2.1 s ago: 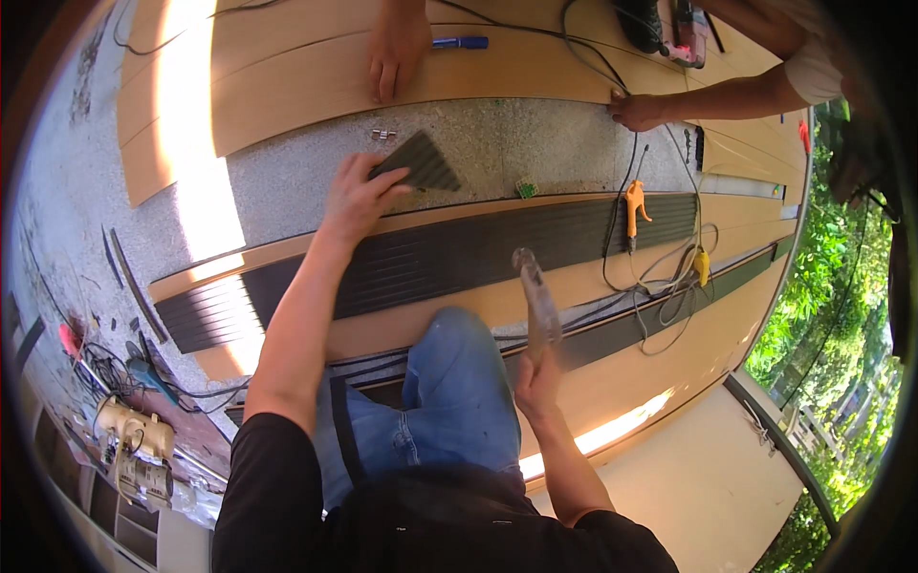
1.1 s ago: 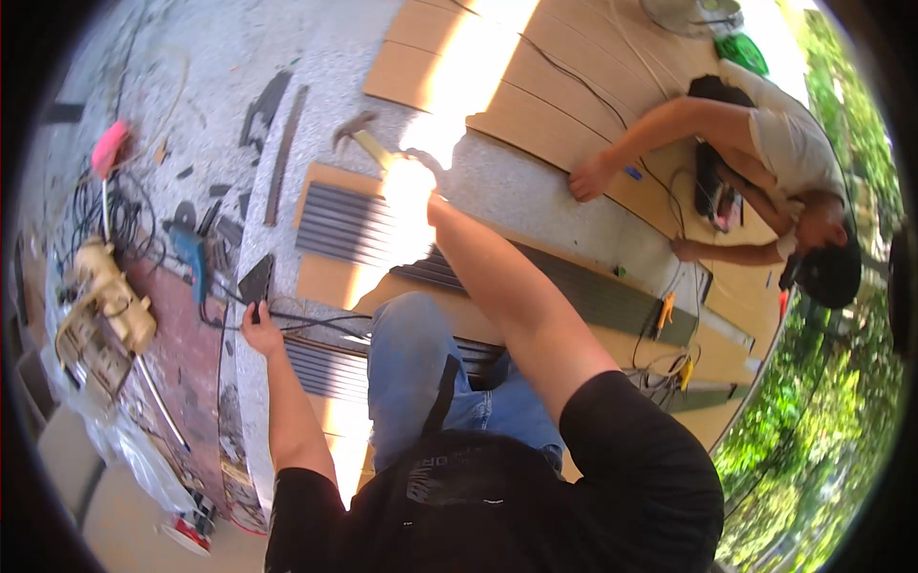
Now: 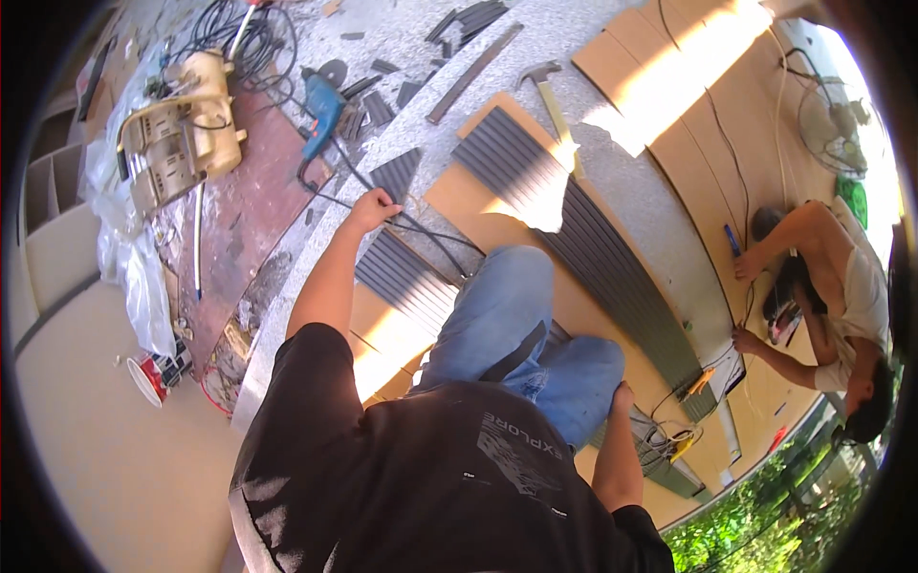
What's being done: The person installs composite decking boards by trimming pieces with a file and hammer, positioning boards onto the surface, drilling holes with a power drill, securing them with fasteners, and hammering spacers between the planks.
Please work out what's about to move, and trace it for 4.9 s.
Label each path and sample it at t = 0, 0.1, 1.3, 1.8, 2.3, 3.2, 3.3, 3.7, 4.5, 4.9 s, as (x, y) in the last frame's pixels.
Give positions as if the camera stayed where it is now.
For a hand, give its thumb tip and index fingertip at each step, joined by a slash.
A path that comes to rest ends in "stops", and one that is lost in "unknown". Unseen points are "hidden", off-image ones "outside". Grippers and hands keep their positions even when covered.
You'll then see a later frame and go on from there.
claw hammer: (552, 109) (552, 109) (552, 109) (552, 109) (552, 109) (552, 109) (552, 109) (552, 109) (557, 104) (601, 112)
left hand: (400, 208)/(388, 206) (404, 213)/(392, 209) (394, 191)/(388, 188) (380, 218)/(378, 215) (366, 257)/(362, 253) (394, 266)/(390, 260) (403, 258)/(400, 253) (460, 217)/(459, 210) (456, 237)/(457, 234) (452, 234)/(452, 230)
right hand: (623, 379)/(617, 382) (623, 379)/(617, 381) (614, 378)/(610, 375) (617, 386)/(614, 379) (619, 386)/(618, 379) (623, 384)/(622, 378) (624, 386)/(623, 379) (625, 389)/(624, 382) (568, 141)/(572, 140) (599, 156)/(601, 159)

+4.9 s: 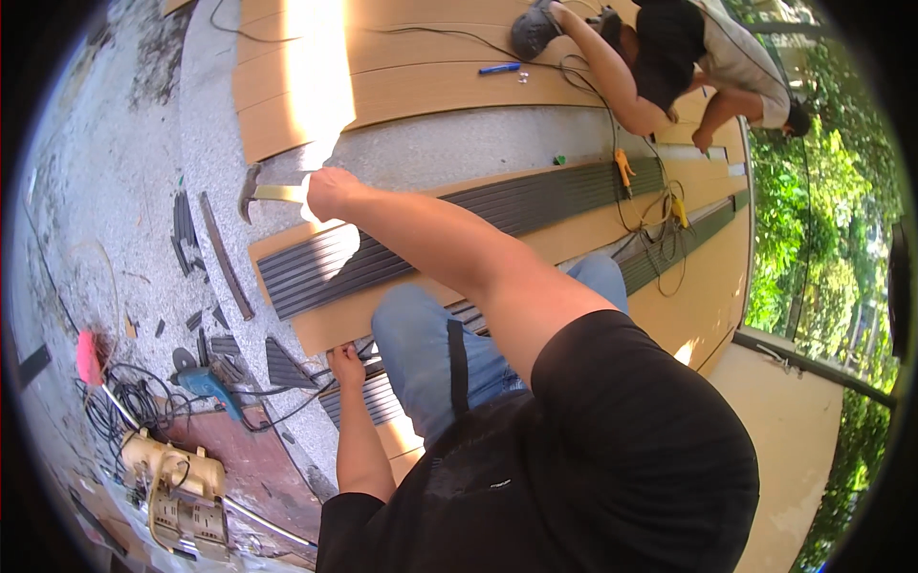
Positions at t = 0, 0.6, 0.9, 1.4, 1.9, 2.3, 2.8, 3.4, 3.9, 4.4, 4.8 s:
claw hammer: (280, 193) (695, 306) (649, 323) (628, 320) (619, 311) (625, 320) (630, 321) (654, 297) (652, 296) (649, 300) (647, 304)
orange air blow gun: (622, 166) (622, 166) (622, 166) (622, 166) (622, 166) (622, 166) (622, 166) (622, 166) (622, 166) (620, 159) (622, 143)
left hand: (351, 347)/(348, 345) (318, 362)/(316, 359) (311, 363)/(301, 358) (793, 197)/(789, 175) (759, 548)/(782, 539) (579, 295)/(564, 277) (447, 245)/(432, 238) (480, 199)/(477, 197) (532, 166)/(533, 164) (521, 176)/(523, 174) (519, 179)/(522, 177)
right hand: (319, 211)/(325, 206) (672, 318)/(673, 317) (628, 320)/(625, 327) (616, 319)/(613, 328) (597, 323)/(600, 313) (601, 315)/(601, 319) (615, 318)/(609, 327) (638, 270)/(636, 273) (637, 271)/(636, 272) (610, 179)/(622, 161) (615, 149)/(615, 157)

